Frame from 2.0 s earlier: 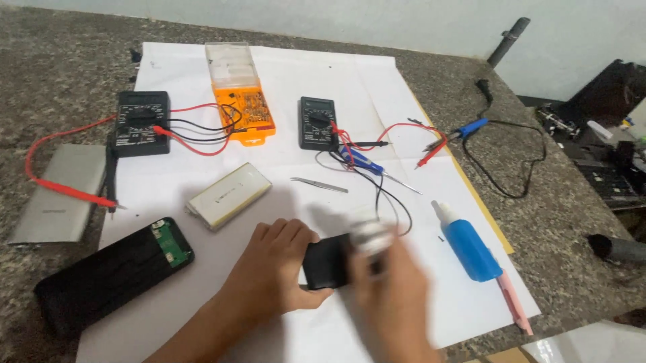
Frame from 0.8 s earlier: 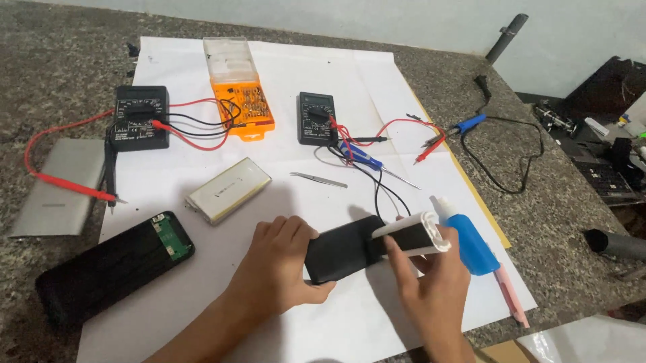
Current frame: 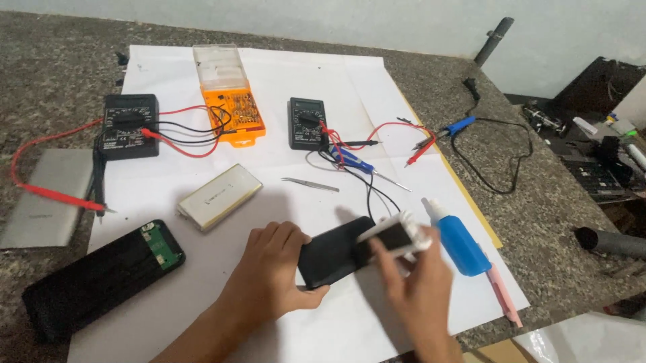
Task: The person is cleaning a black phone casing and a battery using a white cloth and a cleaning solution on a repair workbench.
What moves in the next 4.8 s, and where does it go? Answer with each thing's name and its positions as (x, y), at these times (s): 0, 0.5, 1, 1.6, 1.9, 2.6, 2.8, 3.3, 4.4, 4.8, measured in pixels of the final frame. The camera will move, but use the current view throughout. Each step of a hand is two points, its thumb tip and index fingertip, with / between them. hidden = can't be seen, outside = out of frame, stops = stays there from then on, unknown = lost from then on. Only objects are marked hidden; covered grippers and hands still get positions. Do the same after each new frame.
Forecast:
black casing cover: (338, 252) (344, 251) (356, 240) (326, 218) (333, 238) (314, 233) (317, 228) (320, 239) (327, 240) (332, 239)
white and black cleaning brush: (394, 238) (396, 215) (414, 220) (410, 200) (376, 149) (353, 161) (345, 166) (325, 198) (324, 193) (354, 171)
left hand: (324, 290)/(306, 248) (325, 278)/(315, 237) (340, 265)/(327, 214) (324, 246)/(290, 199) (339, 277)/(297, 219) (303, 209)/(303, 198) (290, 265)/(307, 192) (298, 270)/(317, 196) (294, 279)/(318, 200) (299, 278)/(318, 200)
right hand: (374, 248)/(400, 233) (383, 213)/(407, 204) (402, 212)/(426, 200) (397, 197)/(416, 177) (368, 149)/(384, 132) (338, 169)/(353, 157) (329, 175)/(343, 154) (309, 212)/(332, 194) (311, 203)/(326, 182) (336, 183)/(351, 165)

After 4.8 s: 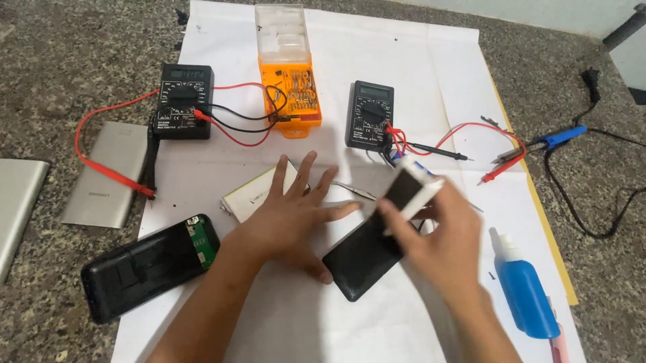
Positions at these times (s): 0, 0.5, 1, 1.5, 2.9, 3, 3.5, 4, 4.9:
black casing cover: (366, 254) (369, 254) (355, 255) (358, 247) stops
white and black cleaning brush: (406, 196) (436, 184) (405, 200) (407, 187) (407, 219) (411, 217) (400, 234) (403, 210) (396, 205)
left hand: (326, 288)/(359, 208) (328, 299)/(363, 186) (322, 308)/(370, 196) (338, 309)/(360, 190) stops
right hand: (382, 205)/(403, 188) (413, 191)/(435, 177) (395, 196)/(400, 197) (393, 188)/(410, 178) (386, 238)/(387, 223) (387, 232)/(392, 212) (379, 258)/(374, 232) (379, 222)/(390, 209) (379, 210)/(391, 208)

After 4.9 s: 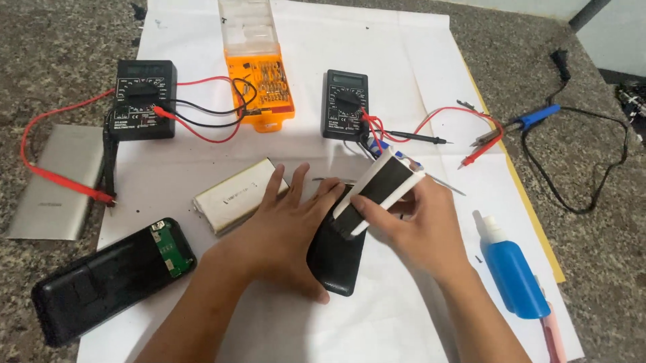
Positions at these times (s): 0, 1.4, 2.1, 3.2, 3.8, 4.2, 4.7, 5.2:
white and black cleaning brush: (376, 194) (378, 198) (384, 191) (390, 177) (389, 176) (375, 190) (360, 203) (340, 225)
left hand: (326, 308)/(342, 185) (324, 306)/(339, 182) (314, 309)/(346, 178) (306, 303)/(347, 181) (309, 309)/(347, 177) (306, 308)/(345, 182) (311, 306)/(347, 184) (313, 305)/(350, 188)
right hand: (359, 200)/(371, 198) (359, 211)/(368, 208) (366, 194)/(382, 193) (370, 178)/(381, 181) (369, 180)/(384, 182) (352, 194)/(363, 196) (338, 209)/(354, 206) (317, 233)/(320, 215)

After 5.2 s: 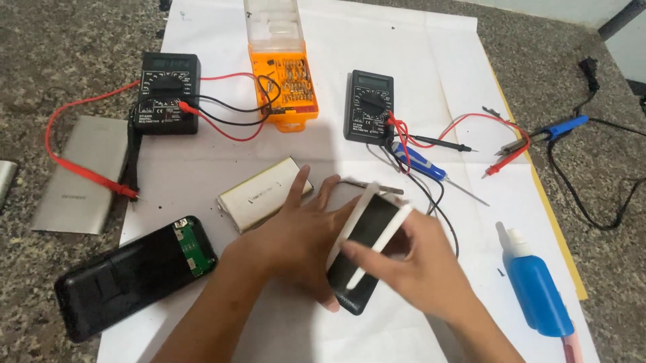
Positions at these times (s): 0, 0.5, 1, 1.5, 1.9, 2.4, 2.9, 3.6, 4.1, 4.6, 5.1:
white and black cleaning brush: (368, 237) (390, 212) (370, 243) (389, 219) (387, 225) (378, 251) (389, 231) (417, 208) (417, 211) (436, 184) (441, 186)
right hand: (344, 245)/(347, 225) (366, 216)/(384, 214) (353, 250)/(356, 238) (369, 228)/(377, 225) (367, 235)/(375, 228) (363, 261)/(370, 249) (365, 247)/(371, 236) (396, 219)/(406, 209) (401, 219)/(406, 213) (417, 188)/(428, 182) (422, 188)/(436, 188)

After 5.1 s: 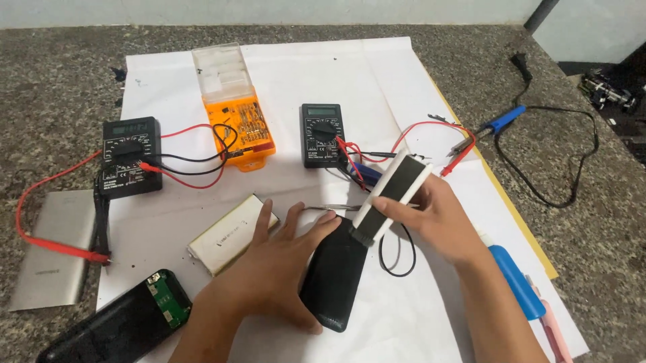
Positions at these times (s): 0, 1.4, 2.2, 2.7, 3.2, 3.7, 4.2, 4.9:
black casing cover: (334, 273) (338, 269) (345, 271) (340, 278) (342, 276) (357, 240) (372, 229) (320, 309)
white and black cleaning brush: (391, 196) (368, 197) (361, 220) (340, 256) (353, 243) (416, 186) (443, 173) (423, 320)
left hand: (311, 334)/(334, 219) (318, 335)/(330, 206) (320, 333)/(335, 212) (323, 340)/(334, 215) (328, 336)/(331, 219) (302, 241)/(325, 206) (364, 273)/(350, 205) (316, 350)/(272, 300)
right hand: (374, 200)/(387, 198) (353, 194)/(365, 195) (345, 224)/(360, 219) (325, 263)/(323, 243) (341, 251)/(337, 238) (407, 179)/(406, 179) (440, 163)/(440, 163) (441, 313)/(402, 300)

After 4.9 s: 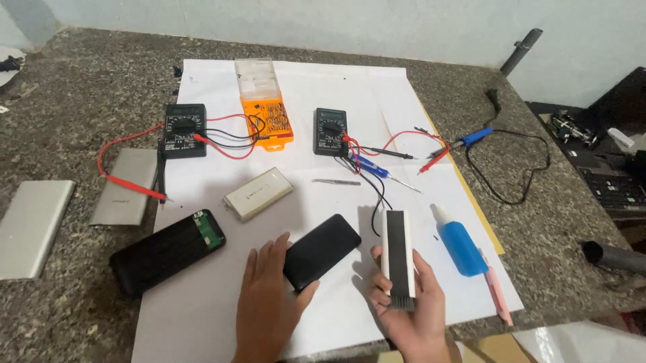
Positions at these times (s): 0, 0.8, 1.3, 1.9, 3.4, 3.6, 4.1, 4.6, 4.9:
black casing cover: (321, 252) (329, 269) (330, 266) (329, 265) (338, 278) stops
white and black cleaning brush: (398, 258) (337, 268) (374, 235) (334, 259) (371, 353) (367, 360) (342, 336) (336, 345) (381, 280)
left hand: (315, 284)/(287, 237) (326, 304)/(300, 262) (325, 304)/(299, 266) (326, 303)/(302, 266) (370, 331)/(352, 310) (339, 289)/(333, 317) outside (313, 271)/(318, 225) (336, 286)/(285, 245)
right hand: (410, 252)/(383, 244) (337, 284)/(335, 251) (370, 247)/(375, 216) (328, 269)/(322, 240) (393, 329)/(364, 358) unknown

